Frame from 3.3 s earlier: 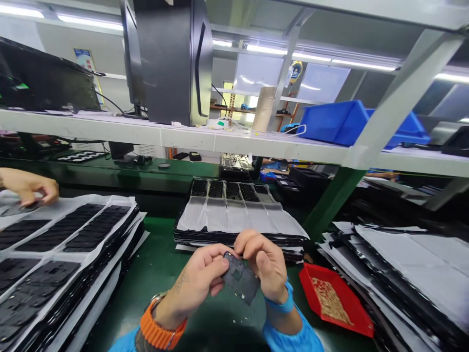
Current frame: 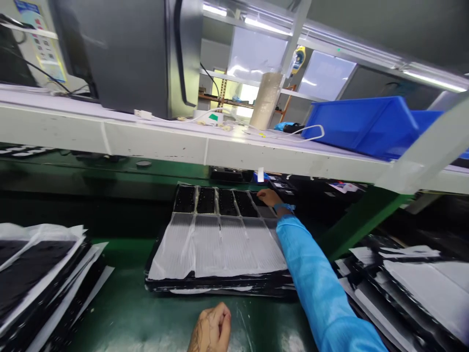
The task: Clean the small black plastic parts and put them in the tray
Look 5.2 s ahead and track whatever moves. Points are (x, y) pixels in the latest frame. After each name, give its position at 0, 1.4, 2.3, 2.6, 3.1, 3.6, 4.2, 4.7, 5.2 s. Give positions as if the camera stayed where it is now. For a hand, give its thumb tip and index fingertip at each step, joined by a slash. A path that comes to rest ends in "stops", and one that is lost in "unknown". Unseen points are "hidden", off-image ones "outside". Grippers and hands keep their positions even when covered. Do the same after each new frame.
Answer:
left hand: (228, 313)/(230, 324) (219, 320)/(223, 324) (226, 312)/(218, 331) (226, 312)/(219, 329) (228, 316)/(222, 327) (227, 317)/(223, 328) (227, 320)/(224, 331) (227, 324)/(225, 333) (227, 324)/(225, 333)

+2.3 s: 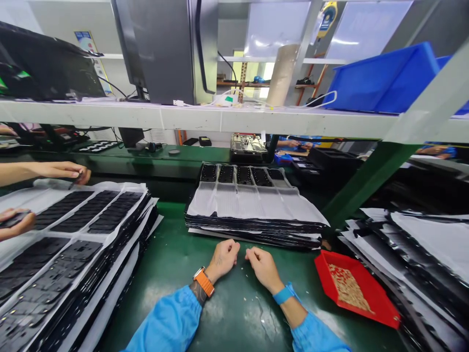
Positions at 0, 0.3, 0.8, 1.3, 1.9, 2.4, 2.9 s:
left hand: (239, 242)/(234, 255) (239, 243)/(235, 254) (241, 246)/(237, 254) (240, 247)/(238, 255) (241, 249)/(239, 257) stops

